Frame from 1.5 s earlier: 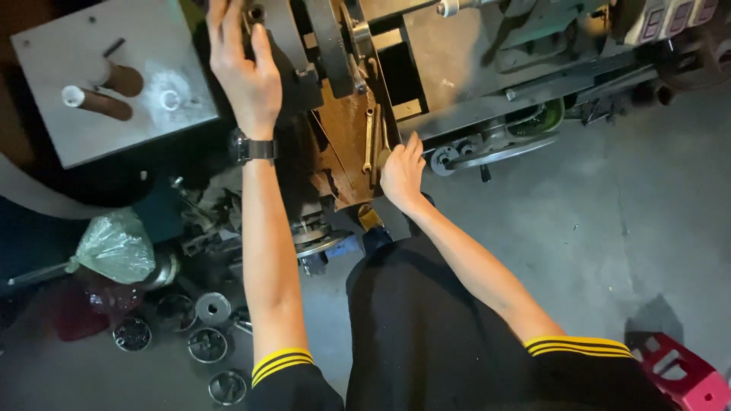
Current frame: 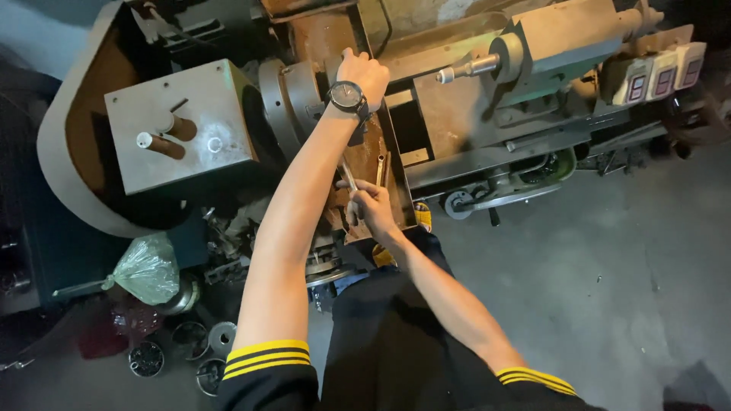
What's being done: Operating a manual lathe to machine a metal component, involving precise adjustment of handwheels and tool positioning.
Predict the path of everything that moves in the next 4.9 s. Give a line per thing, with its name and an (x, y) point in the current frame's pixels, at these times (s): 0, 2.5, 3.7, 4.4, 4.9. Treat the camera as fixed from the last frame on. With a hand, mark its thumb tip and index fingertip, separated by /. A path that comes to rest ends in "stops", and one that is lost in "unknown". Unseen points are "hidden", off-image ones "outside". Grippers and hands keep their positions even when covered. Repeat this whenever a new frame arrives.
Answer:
round metal lathe chuck: (308, 100) (317, 107) (315, 108) (324, 94) (316, 108)
dark gray rag: hidden (596, 227) (384, 88) (392, 91) (394, 107)
long bent metal key wrench: (349, 180) (385, 154) stops
left hand: (373, 90)/(372, 88) (520, 249)/(517, 228) (284, 59)/(269, 63) (290, 40)/(280, 29) (288, 44)/(278, 51)
right hand: (352, 193)/(339, 187) (697, 227)/(677, 213) (391, 106)/(369, 68) (402, 85)/(381, 78) (378, 124)/(366, 88)

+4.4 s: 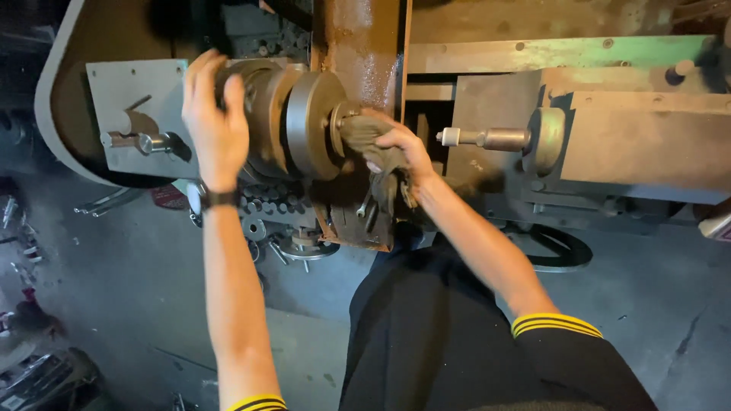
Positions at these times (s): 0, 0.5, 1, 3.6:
dark gray rag: (372, 142) (385, 144) (407, 217) hidden
left hand: (230, 82)/(222, 61) (244, 66)/(242, 61) (226, 93)/(217, 84) (204, 311)/(200, 296)
right hand: (384, 141)/(369, 116) (365, 154)/(350, 121) (416, 197)/(407, 187) (256, 325)/(257, 321)

